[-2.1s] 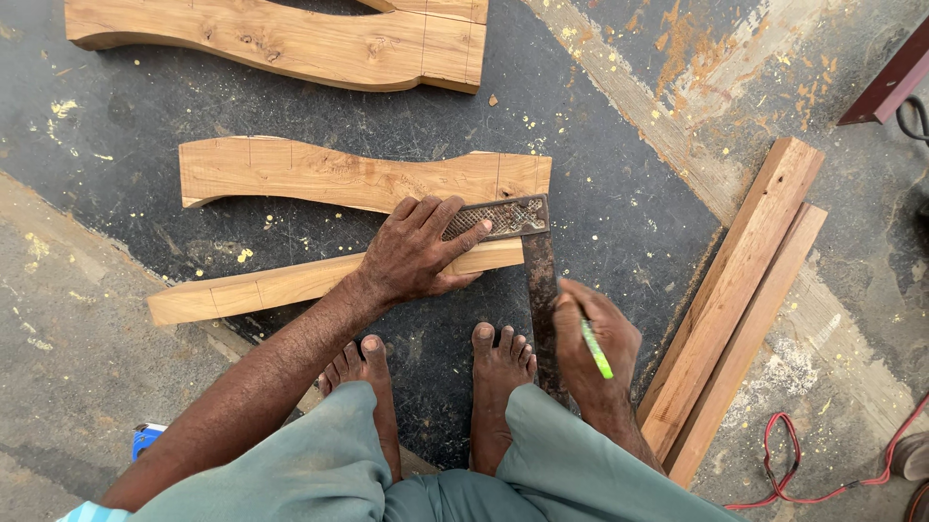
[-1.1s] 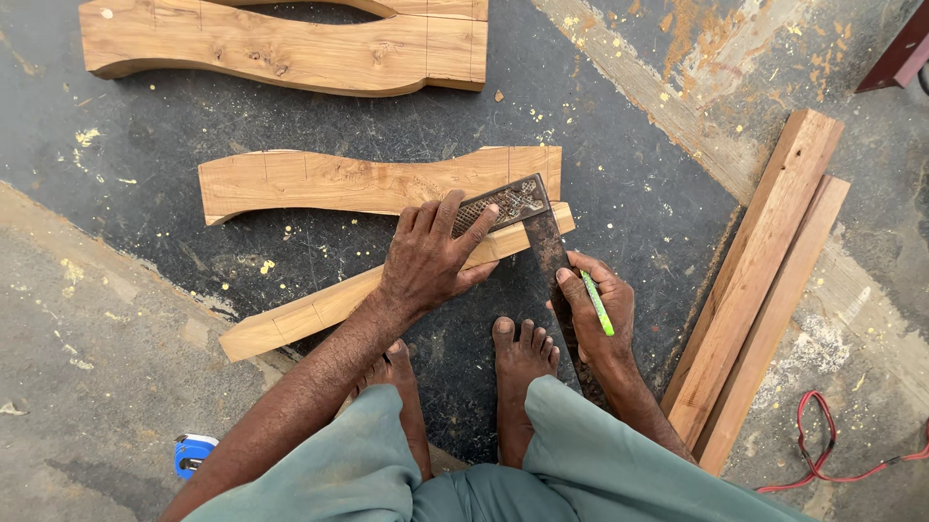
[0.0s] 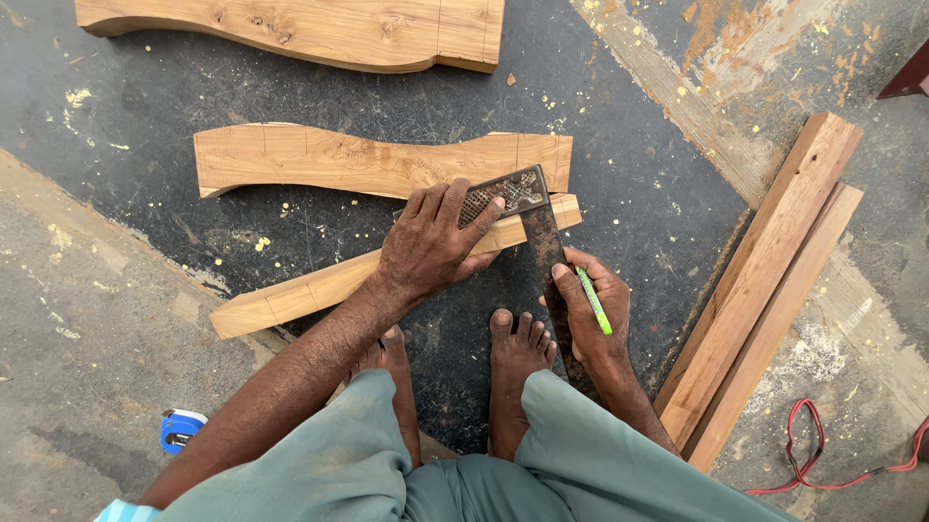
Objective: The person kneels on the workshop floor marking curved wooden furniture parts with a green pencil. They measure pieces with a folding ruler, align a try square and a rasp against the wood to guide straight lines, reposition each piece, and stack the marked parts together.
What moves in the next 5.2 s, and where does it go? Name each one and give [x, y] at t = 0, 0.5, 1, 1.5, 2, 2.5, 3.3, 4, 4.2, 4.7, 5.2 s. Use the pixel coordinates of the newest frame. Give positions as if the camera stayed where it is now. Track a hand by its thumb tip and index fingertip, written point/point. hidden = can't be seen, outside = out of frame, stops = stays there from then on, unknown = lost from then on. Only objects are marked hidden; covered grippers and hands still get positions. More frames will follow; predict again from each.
curved wooden leg with dark streak: [377, 268] [385, 262] [381, 260] [372, 261] [369, 263] [378, 260] [380, 259] [378, 254] [398, 251] [413, 276] [416, 309]
metal try square: [537, 218] [539, 225] [535, 232] [527, 229] [525, 229] [532, 238] [534, 236] [540, 229] [659, 209] [672, 230] [683, 233]
green pencil: [594, 300] [594, 307] [583, 298] [577, 291] [576, 291] [581, 318] [539, 302] [580, 322] [659, 305] [673, 316] [682, 318]
left hand: [492, 263]/[499, 203] [500, 264]/[510, 202] [499, 270]/[523, 203] [491, 267]/[513, 201] [491, 267]/[511, 199] [493, 276]/[521, 210] [499, 271]/[522, 209] [492, 271]/[507, 198] [433, 276]/[414, 208] [416, 309]/[413, 258] [423, 333]/[418, 302]
right hand: [558, 269]/[556, 253] [556, 279]/[551, 265] [552, 267]/[545, 255] [545, 257]/[537, 248] [544, 257]/[538, 249] [557, 275]/[560, 262] [520, 280]/[528, 258] [548, 286]/[541, 281] [634, 268]/[624, 266] [652, 275]/[646, 276] [661, 276]/[656, 278]

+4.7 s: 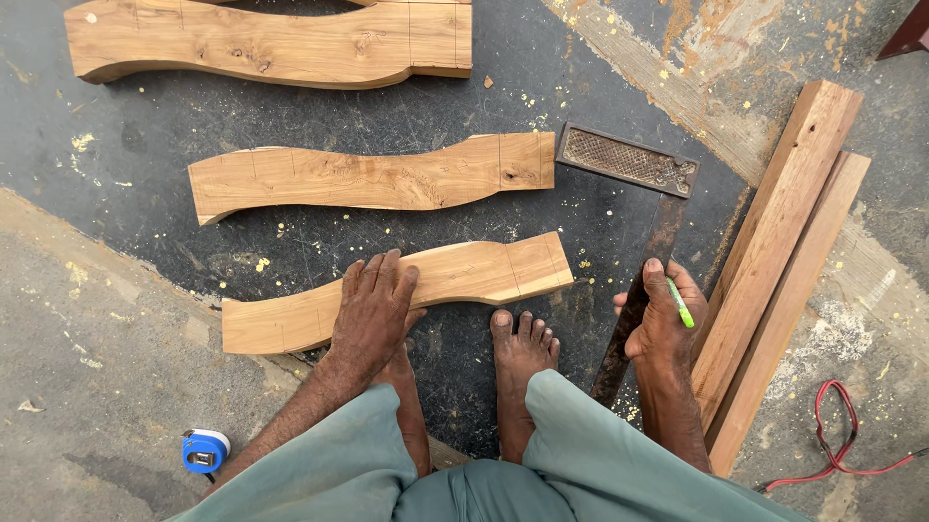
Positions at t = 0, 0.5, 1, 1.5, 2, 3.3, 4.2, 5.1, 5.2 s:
curved wooden leg with dark streak: [414, 281] [419, 314] [399, 282] [399, 282] [362, 204] [329, 222] stops
metal try square: [671, 213] [683, 215] [691, 210] [637, 202] [640, 191] [550, 162] [551, 168] [551, 159] [551, 159]
green pencil: [679, 302] [690, 303] [696, 306] [662, 302] [662, 296] [606, 218] [590, 221] [548, 222] [551, 229]
left hand: [419, 314]/[411, 264] [429, 337]/[420, 307] [399, 287]/[407, 256] [411, 294]/[408, 246] [407, 194]/[402, 165] [462, 189]/[480, 157] [456, 191]/[482, 162] [464, 182]/[486, 154] [463, 183]/[486, 154]
right hand: [654, 260]/[648, 263] [663, 261]/[659, 264] [669, 261]/[664, 261] [629, 264]/[624, 257] [628, 254]/[621, 250] [555, 201]/[555, 197] [536, 203]/[534, 194] [506, 209]/[509, 199] [514, 213]/[514, 204]

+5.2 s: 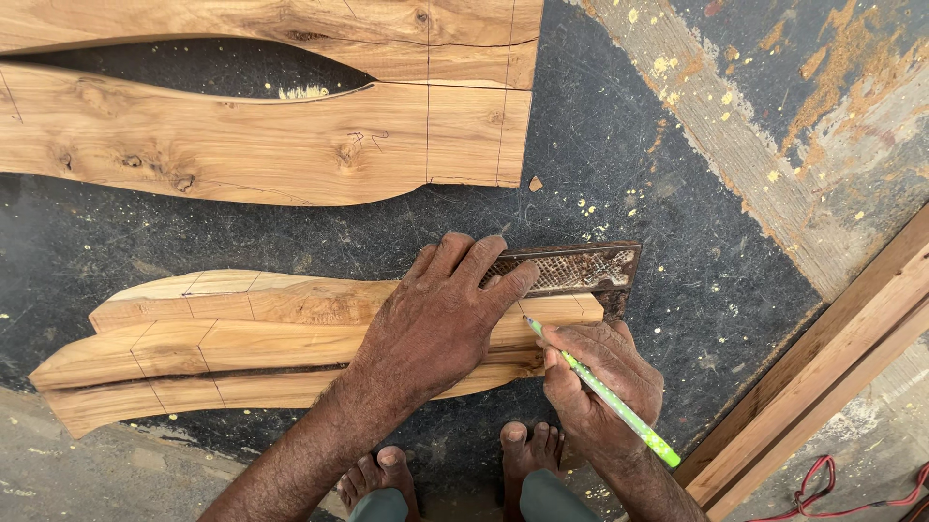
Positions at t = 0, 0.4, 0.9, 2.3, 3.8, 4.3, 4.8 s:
curved wooden leg with dark streak: [312, 364] [308, 362] [316, 366] [314, 337] [342, 349] stops
metal try square: [614, 297] [613, 304] [605, 318] [598, 308] [421, 471] [501, 288] [498, 288]
green pencil: [602, 391] [633, 361] [620, 389] [640, 409] [656, 410] [632, 247] [625, 247]
left hand: [494, 303]/[526, 266] [494, 302]/[519, 258] [526, 403]/[552, 280] [527, 376]/[561, 270] [491, 352]/[507, 364] [511, 313]/[492, 231] [503, 277]/[493, 221]
right hand: [556, 353]/[556, 337] [596, 342]/[633, 316] [591, 360]/[604, 334] [627, 368]/[638, 337] [569, 427]/[659, 373] [589, 273]/[614, 214] [584, 280]/[595, 216]

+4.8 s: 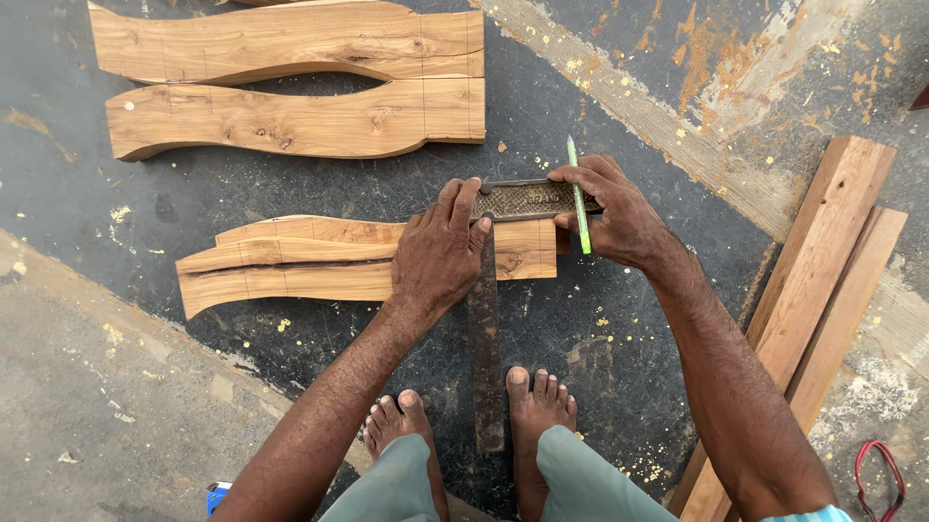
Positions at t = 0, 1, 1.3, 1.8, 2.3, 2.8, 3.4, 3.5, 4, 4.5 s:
metal try square: [483, 236] [478, 243] [478, 243] [475, 245] [451, 250] [436, 253] [438, 260] [439, 257] [454, 296] [575, 320]
green pencil: [578, 196] [579, 195] [576, 196] [577, 198] [560, 262] [540, 277] [541, 264] [549, 302] [593, 183] [690, 314]
left hand: [484, 222]/[472, 180] [489, 223]/[472, 177] [485, 220]/[472, 179] [487, 222]/[474, 179] [489, 218]/[480, 175] [491, 218]/[482, 175] [492, 217]/[481, 174] [490, 215]/[481, 172] [480, 210]/[469, 163] [390, 288]/[386, 275]
right hand: [551, 226]/[552, 177] [552, 221]/[553, 173] [550, 226]/[553, 176] [554, 223]/[556, 177] [534, 249]/[535, 235] [517, 268]/[518, 252] [522, 266]/[523, 247] [523, 306]/[521, 290] [581, 220]/[571, 170] [662, 320]/[680, 286]

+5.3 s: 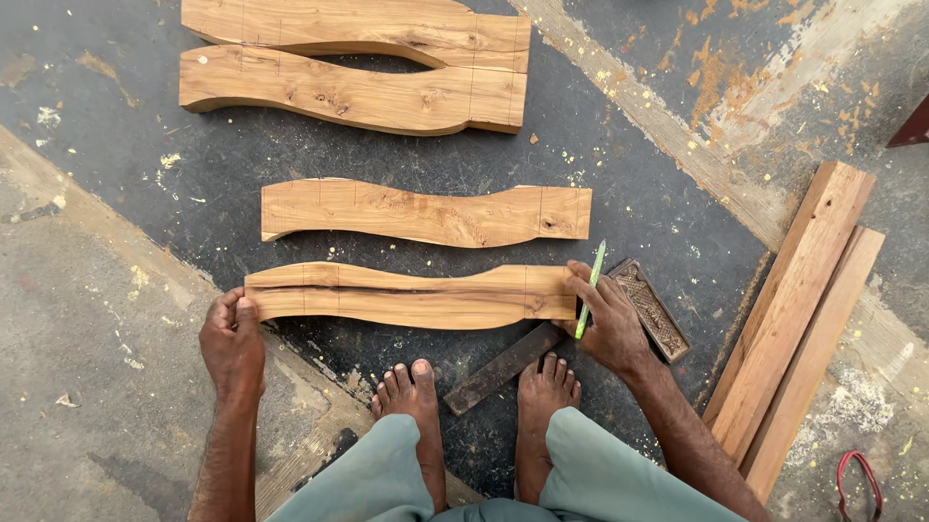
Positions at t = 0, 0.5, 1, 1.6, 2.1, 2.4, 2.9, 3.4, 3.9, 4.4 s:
curved wooden leg with dark streak: [411, 300] [425, 282] [425, 282] [425, 282] [425, 282] [425, 282] [422, 282] [421, 285] [456, 279] [441, 270]
curved wooden leg with knot: [427, 218] [429, 215] [414, 202] [378, 212] [393, 216] [400, 198] [384, 228] stops
green pencil: [591, 290] [620, 211] [649, 226] [652, 231] [631, 210] [609, 166] [592, 251] [589, 256] [645, 268] [617, 275]
left hand: [246, 298]/[246, 290] [255, 180]/[256, 193] [243, 172]/[241, 180] [172, 191]/[189, 196] [238, 177]/[236, 160] [257, 177]/[240, 150] [290, 306]/[234, 253] [295, 306]/[265, 250] [277, 267]/[292, 295] [270, 252]/[280, 287]
right hand: [557, 323]/[568, 271] [592, 197]/[609, 190] [616, 205]/[625, 197] [616, 218]/[634, 210] [597, 199]/[604, 195] [573, 160]/[592, 150] [557, 294]/[575, 231] [558, 306]/[567, 242] [618, 235]/[609, 258] [588, 245]/[592, 264]

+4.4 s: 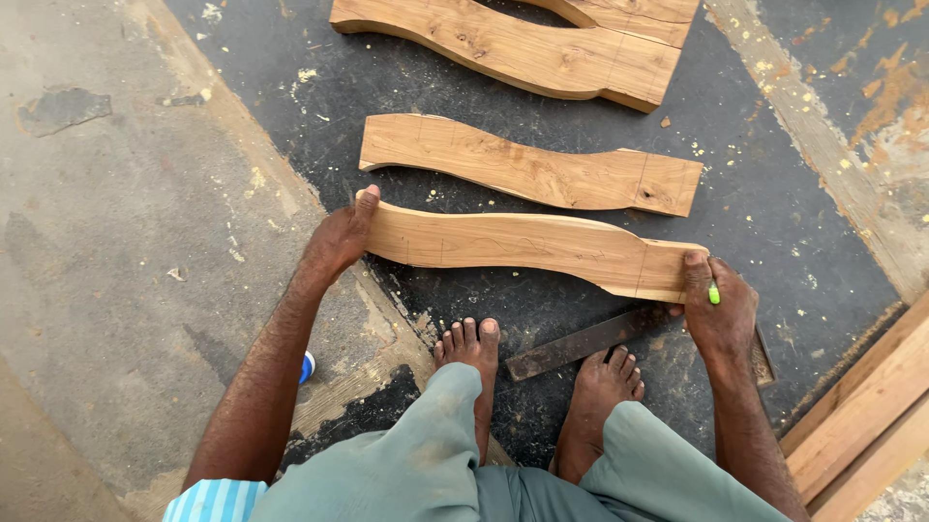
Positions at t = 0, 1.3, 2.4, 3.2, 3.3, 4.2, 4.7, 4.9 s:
curved wooden leg with dark streak: [533, 242] [523, 140] stops
curved wooden leg with knot: [530, 173] [530, 173] [508, 203] [521, 203] [527, 202] [541, 207] [530, 202] [515, 202]
green pencil: [713, 291] [690, 194] [696, 225] [694, 234] [692, 239] [696, 232] stops
left hand: [372, 189]/[367, 225] [369, 124]/[356, 134] [367, 156]/[368, 140] [352, 163]/[345, 142] [349, 163]/[338, 140] [347, 178]/[329, 147] [352, 174]/[330, 142] [355, 170]/[334, 136]
right hand: [690, 253]/[685, 275] [672, 173]/[686, 177] [635, 254]/[697, 196] [632, 256]/[699, 205] [630, 257]/[698, 208] [631, 258]/[697, 202] [633, 253]/[699, 201] [637, 248]/[702, 195]

